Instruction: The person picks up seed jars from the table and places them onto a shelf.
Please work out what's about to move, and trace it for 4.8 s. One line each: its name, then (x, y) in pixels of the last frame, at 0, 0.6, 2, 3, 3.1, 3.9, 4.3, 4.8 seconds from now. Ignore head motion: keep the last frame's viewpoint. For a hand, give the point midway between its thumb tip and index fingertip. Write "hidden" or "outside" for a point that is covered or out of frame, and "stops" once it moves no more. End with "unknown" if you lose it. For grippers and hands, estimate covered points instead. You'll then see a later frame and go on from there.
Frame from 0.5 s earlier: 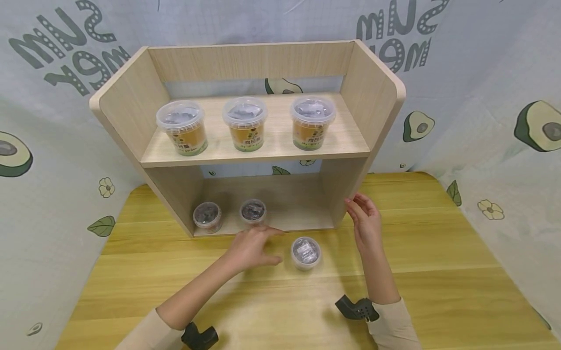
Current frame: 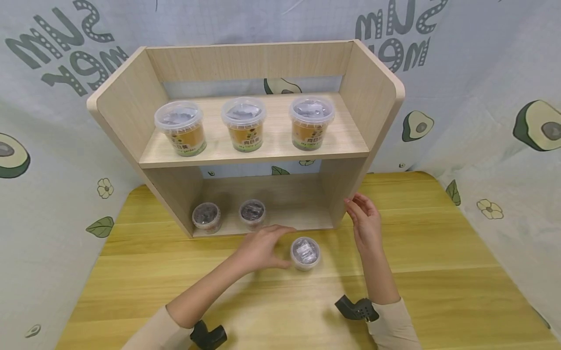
left hand: (305, 249) (313, 249) (322, 254) stops

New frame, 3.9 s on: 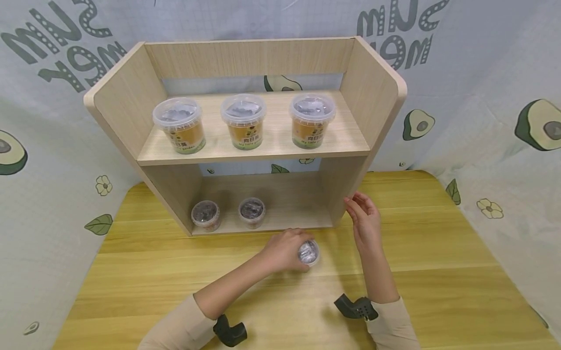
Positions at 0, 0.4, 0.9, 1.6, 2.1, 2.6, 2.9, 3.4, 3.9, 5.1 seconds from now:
small clear-lidded seed jar: (307, 253) (307, 253) (306, 250) (301, 228) (299, 214) stops
left hand: (322, 255) (322, 255) (321, 252) (316, 229) (313, 214) (314, 211) (315, 211) (314, 210) (314, 211) (321, 205)

